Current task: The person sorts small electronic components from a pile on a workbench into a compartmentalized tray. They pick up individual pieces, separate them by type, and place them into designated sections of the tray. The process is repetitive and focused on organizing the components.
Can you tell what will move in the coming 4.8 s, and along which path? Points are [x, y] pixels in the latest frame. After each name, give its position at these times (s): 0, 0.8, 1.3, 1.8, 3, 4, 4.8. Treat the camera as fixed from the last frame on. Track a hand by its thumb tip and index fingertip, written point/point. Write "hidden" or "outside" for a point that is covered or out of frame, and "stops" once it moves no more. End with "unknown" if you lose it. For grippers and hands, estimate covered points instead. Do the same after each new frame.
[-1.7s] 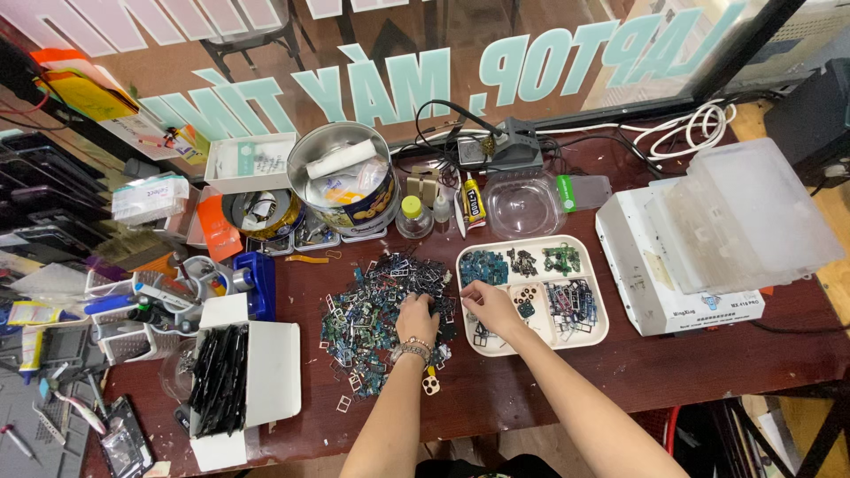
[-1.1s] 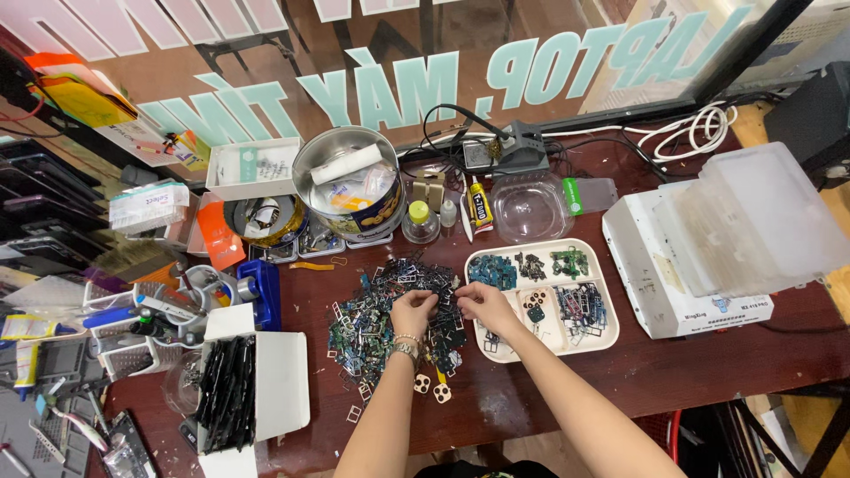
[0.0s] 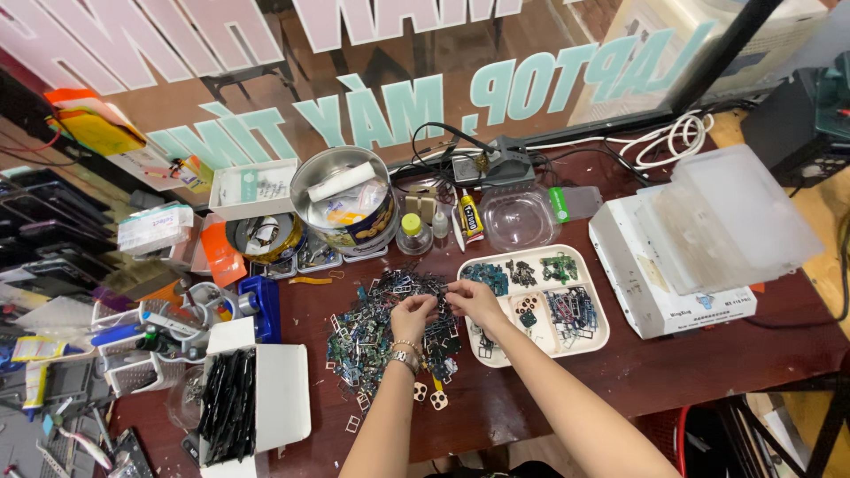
small dark metal bracket: [442, 295] [571, 314] hidden hidden hidden hidden hidden
left hand: [433, 299]/[432, 297] [546, 312]/[553, 308] [532, 313]/[540, 308] [441, 306]/[445, 301] [397, 319]/[390, 305] [396, 318]/[391, 306] [414, 299]/[417, 299]
right hand: [449, 296]/[446, 291] [577, 316]/[577, 311] [555, 300]/[553, 292] [473, 305]/[468, 302] [443, 331]/[436, 323] [428, 322]/[425, 315] [425, 301]/[424, 300]

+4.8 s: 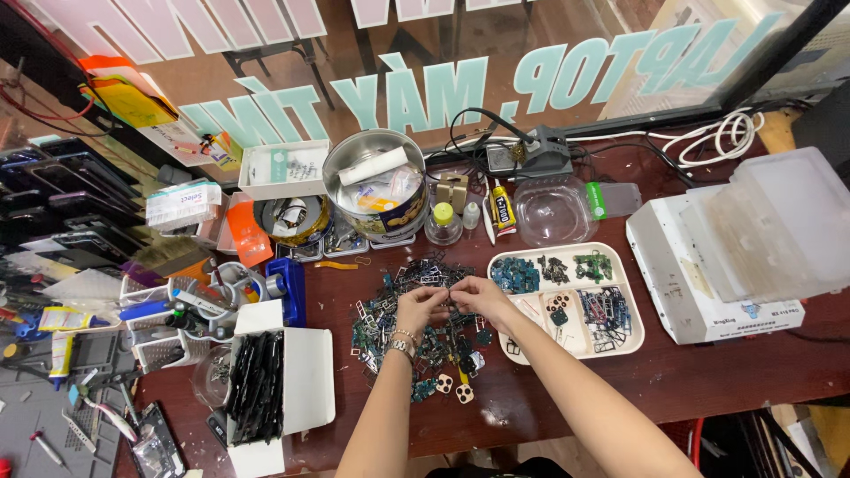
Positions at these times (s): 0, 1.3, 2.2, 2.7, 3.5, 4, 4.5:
small black phone component: [448, 292] [595, 311] hidden hidden hidden hidden hidden
small teal circuit board: hidden hidden hidden hidden [469, 287] [460, 291] [502, 281]
left hand: [443, 292]/[445, 291] [584, 317]/[585, 312] [433, 307]/[434, 306] [442, 306]/[438, 301] [449, 312]/[439, 304] [454, 291]/[451, 287] [499, 290]/[493, 279]
right hand: [454, 294]/[452, 293] [601, 315]/[602, 305] [478, 311]/[473, 306] [467, 310]/[466, 303] [471, 288]/[472, 286] [468, 292]/[468, 290] [513, 286]/[508, 280]

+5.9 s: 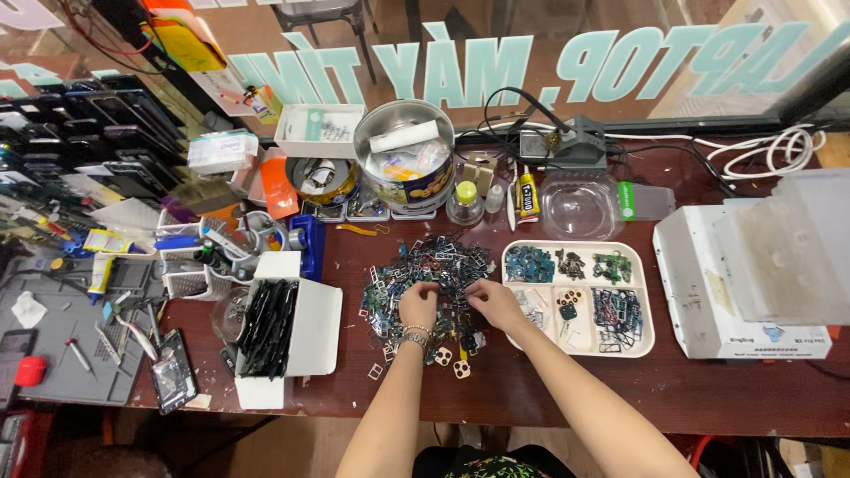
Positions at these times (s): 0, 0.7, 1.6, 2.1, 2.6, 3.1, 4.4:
small dark SIM tray: hidden hidden [446, 280] [460, 261] [550, 286] [607, 304] hidden
small black circuit piece: hidden hidden hidden [452, 259] [545, 287] [601, 306] [580, 259]
left hand: [432, 290]/[434, 287] [405, 299]/[405, 297] [424, 263]/[417, 264] [449, 260]/[450, 265] [542, 288]/[541, 288] [602, 305]/[601, 301] [567, 265]/[571, 263]
right hand: [471, 299]/[470, 291] [432, 310]/[438, 303] [446, 287]/[451, 280] [471, 264]/[473, 264] [554, 296]/[552, 293] [614, 307]/[613, 307] [589, 264]/[592, 254]

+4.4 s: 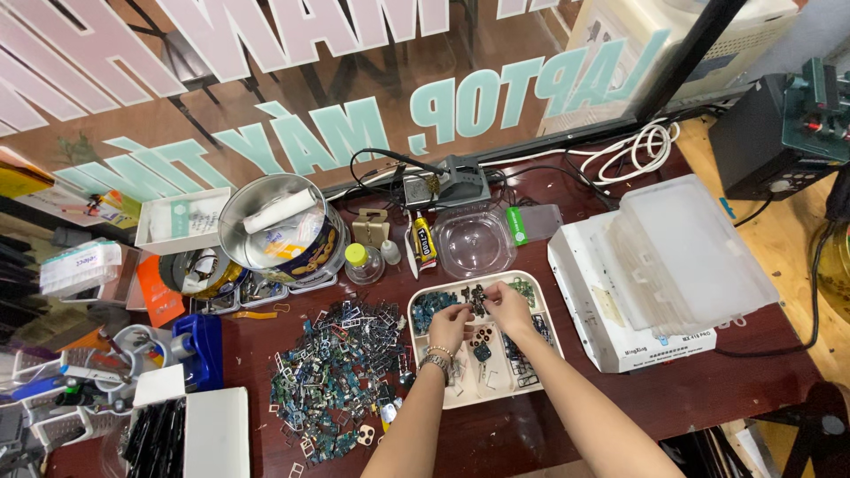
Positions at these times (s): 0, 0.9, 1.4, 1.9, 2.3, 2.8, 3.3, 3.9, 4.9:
silver-edged SIM tray frame: hidden hidden hidden hidden [364, 320] [369, 322] [480, 325] [500, 329] hidden
left hand: [466, 309]/[471, 306] [343, 346]/[344, 345] [337, 334]/[338, 322] [338, 330]/[337, 325] [340, 330]/[341, 331] [371, 330]/[371, 323] [472, 327]/[475, 324] [489, 328]/[493, 326] [345, 359]/[342, 351]
right hand: [486, 303]/[488, 292] [374, 336]/[373, 324] [371, 332]/[367, 324] [364, 320]/[367, 316] [367, 320]/[372, 317] [373, 323]/[373, 317] [483, 324]/[481, 321] [499, 334]/[504, 320] [372, 366]/[363, 343]

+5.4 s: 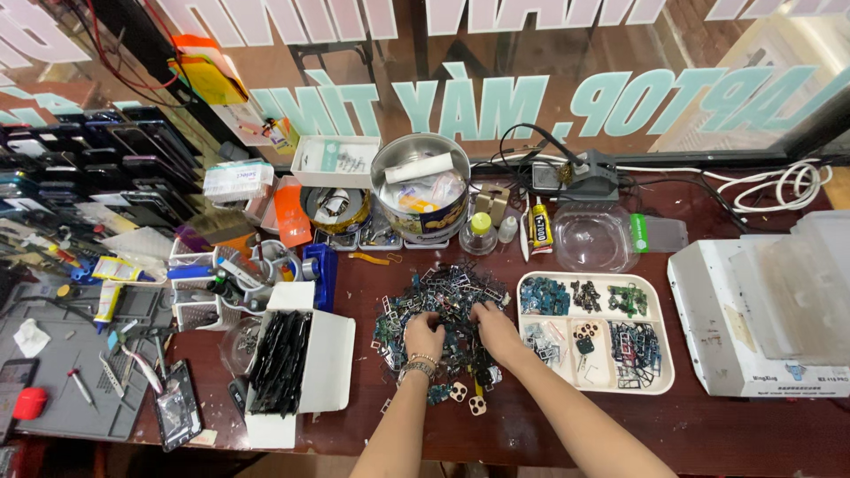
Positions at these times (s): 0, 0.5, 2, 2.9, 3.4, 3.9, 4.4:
small green circuit board: hidden hidden hidden [480, 320] [485, 327] [497, 327] [539, 317]
small dark circuit board: hidden hidden hidden hidden hidden [481, 309] [526, 313]
left hand: [441, 327]/[436, 318] [421, 324]/[418, 318] [427, 328]/[420, 324] [447, 337]/[447, 327] [456, 349]/[455, 328] [483, 314]/[476, 310] [519, 310]/[524, 306]
right hand: [480, 331]/[473, 318] [457, 334]/[458, 317] [453, 332]/[452, 322] [483, 313]/[483, 310] [488, 326]/[488, 324] [503, 320]/[501, 317] [552, 315]/[545, 309]

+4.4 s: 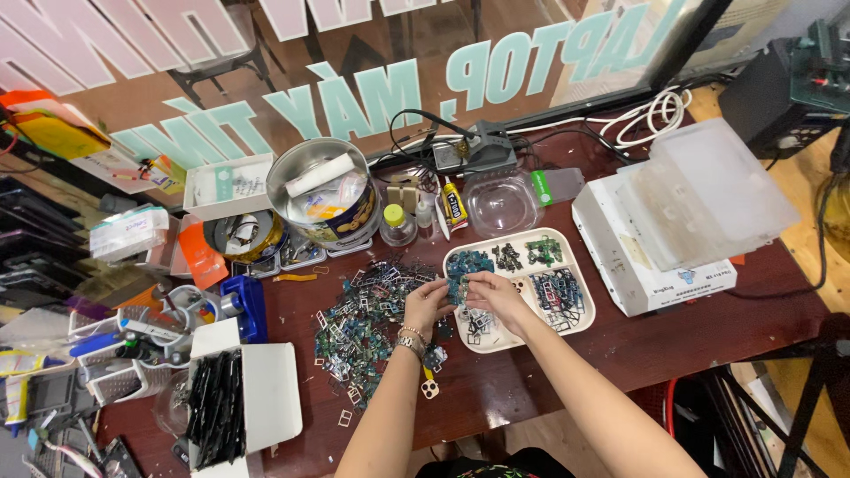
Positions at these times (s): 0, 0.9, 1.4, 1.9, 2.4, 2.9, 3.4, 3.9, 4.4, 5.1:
small green circuit board: [462, 289] [485, 260] [536, 246] hidden hidden hidden hidden hidden hidden hidden
small dark circuit board: [452, 289] [467, 269] [521, 264] [512, 252] hidden hidden hidden hidden hidden hidden
left hand: [444, 288]/[449, 283] [462, 273]/[460, 268] [516, 266]/[524, 263] [503, 264]/[509, 259] [409, 289]/[410, 287] [339, 332]/[339, 328] [342, 343]/[338, 344] [339, 336]/[336, 337] [350, 332]/[334, 324] [374, 299]/[376, 303]
right hand: [472, 284]/[467, 281] [481, 267]/[484, 264] [538, 252]/[537, 246] [518, 254]/[520, 246] [439, 285]/[437, 280] [395, 319]/[393, 310] [367, 345]/[364, 328] [379, 335]/[380, 323] [387, 322]/[386, 307] [391, 295]/[394, 292]

